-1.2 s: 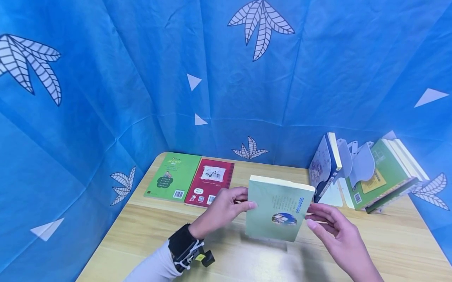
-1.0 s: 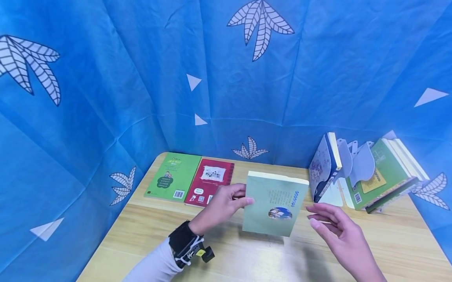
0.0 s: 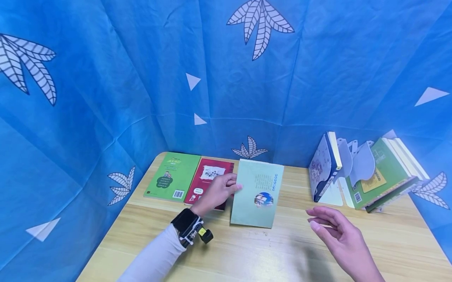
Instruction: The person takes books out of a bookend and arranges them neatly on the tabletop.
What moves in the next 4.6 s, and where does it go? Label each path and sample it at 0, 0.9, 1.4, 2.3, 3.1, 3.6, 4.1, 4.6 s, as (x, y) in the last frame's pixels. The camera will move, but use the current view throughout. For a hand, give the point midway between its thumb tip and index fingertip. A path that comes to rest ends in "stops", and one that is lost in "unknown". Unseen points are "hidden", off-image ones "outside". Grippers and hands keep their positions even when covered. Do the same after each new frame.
pale mint green book: (257, 193) (252, 190) (248, 190) (247, 193) (247, 194) (248, 193) (247, 192) (247, 190)
left hand: (238, 184) (236, 179) (230, 184) (230, 182) (245, 194) (245, 193) (244, 191) (243, 189)
right hand: (307, 216) (308, 218) (305, 219) (308, 221) (320, 205) (334, 180) (330, 171) (330, 178)

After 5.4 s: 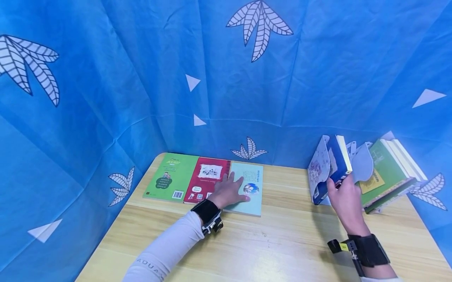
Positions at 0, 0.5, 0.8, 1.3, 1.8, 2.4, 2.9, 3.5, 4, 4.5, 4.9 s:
dark blue book: (335, 166) (336, 173) (345, 178) (358, 190) (340, 203) (318, 221) (302, 230) (300, 226) (298, 209) (290, 191) (287, 188)
left hand: (242, 188) (241, 187) (241, 187) (241, 187) (243, 188) (276, 204) (271, 218) (270, 216) (266, 204) (269, 181) (268, 179)
right hand: (333, 176) (337, 183) (350, 188) (370, 196) (355, 203) (333, 215) (317, 225) (315, 223) (328, 214) (345, 212) (352, 212)

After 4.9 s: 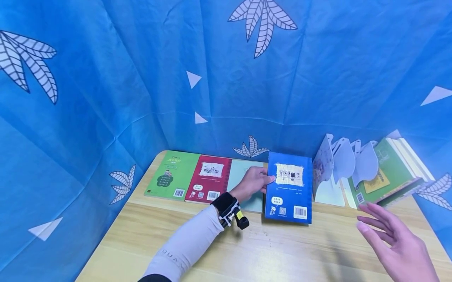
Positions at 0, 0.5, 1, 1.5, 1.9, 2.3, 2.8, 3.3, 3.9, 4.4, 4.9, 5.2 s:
green book with yellow label: (385, 172) (385, 172) (385, 172) (385, 172) (385, 172) (385, 172) (384, 171) (383, 171) (385, 170) (387, 170) (390, 173) (404, 178)
left hand: (270, 178) (266, 178) (264, 183) (266, 183) (263, 183) (260, 183) (260, 184) (259, 187) (256, 192) (242, 200) (233, 205) (231, 207)
right hand: (356, 213) (365, 208) (364, 205) (371, 197) (391, 192) (394, 190) (389, 187) (371, 182) (368, 180) (367, 183) (373, 189) (385, 196)

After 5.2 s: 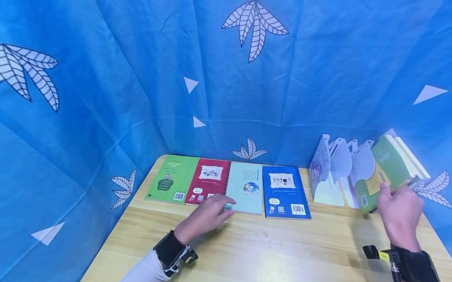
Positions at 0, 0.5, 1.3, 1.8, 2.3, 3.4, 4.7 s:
green book with yellow label: (386, 173) (409, 175) (367, 184) (308, 196) (271, 213) (234, 214) (149, 230)
left hand: (230, 208) (226, 205) (226, 201) (231, 205) (234, 210) (206, 210) (127, 214)
right hand: (382, 195) (417, 183) (371, 195) (317, 202) (282, 215) (280, 218) (349, 196)

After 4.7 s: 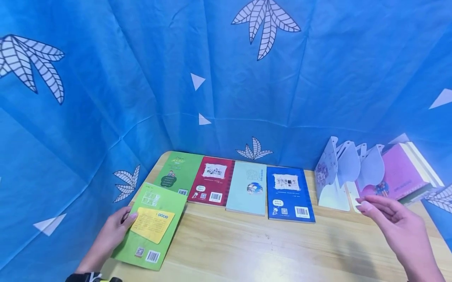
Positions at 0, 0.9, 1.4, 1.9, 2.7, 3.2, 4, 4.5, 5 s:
green book with yellow label: (151, 226) (149, 236) stops
pink book: (395, 176) (395, 176) (396, 178) (392, 177) (393, 179) (404, 181) (426, 183) (415, 187) (375, 192)
left hand: (129, 210) (130, 224) (131, 227) (133, 226) (133, 216) (155, 200) (178, 195) (186, 195) (199, 197)
right hand: (357, 202) (404, 193) (398, 194) (386, 195) (388, 194) (402, 196) (424, 193) (429, 200) (384, 206)

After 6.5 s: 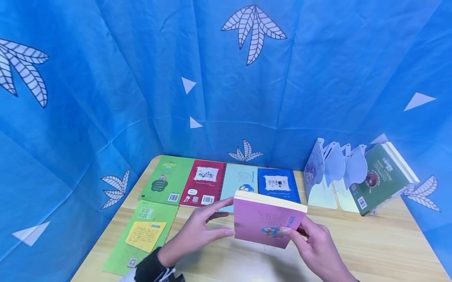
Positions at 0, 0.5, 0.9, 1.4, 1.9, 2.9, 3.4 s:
pink book: (267, 220) (256, 222) (254, 226) (254, 226) (247, 224) (220, 220) (209, 224)
left hand: (229, 214) (235, 220) (237, 222) (236, 223) (229, 220) (206, 208) (196, 209)
right hand: (278, 226) (268, 227) (264, 228) (262, 229) (264, 226) (304, 206) (341, 196)

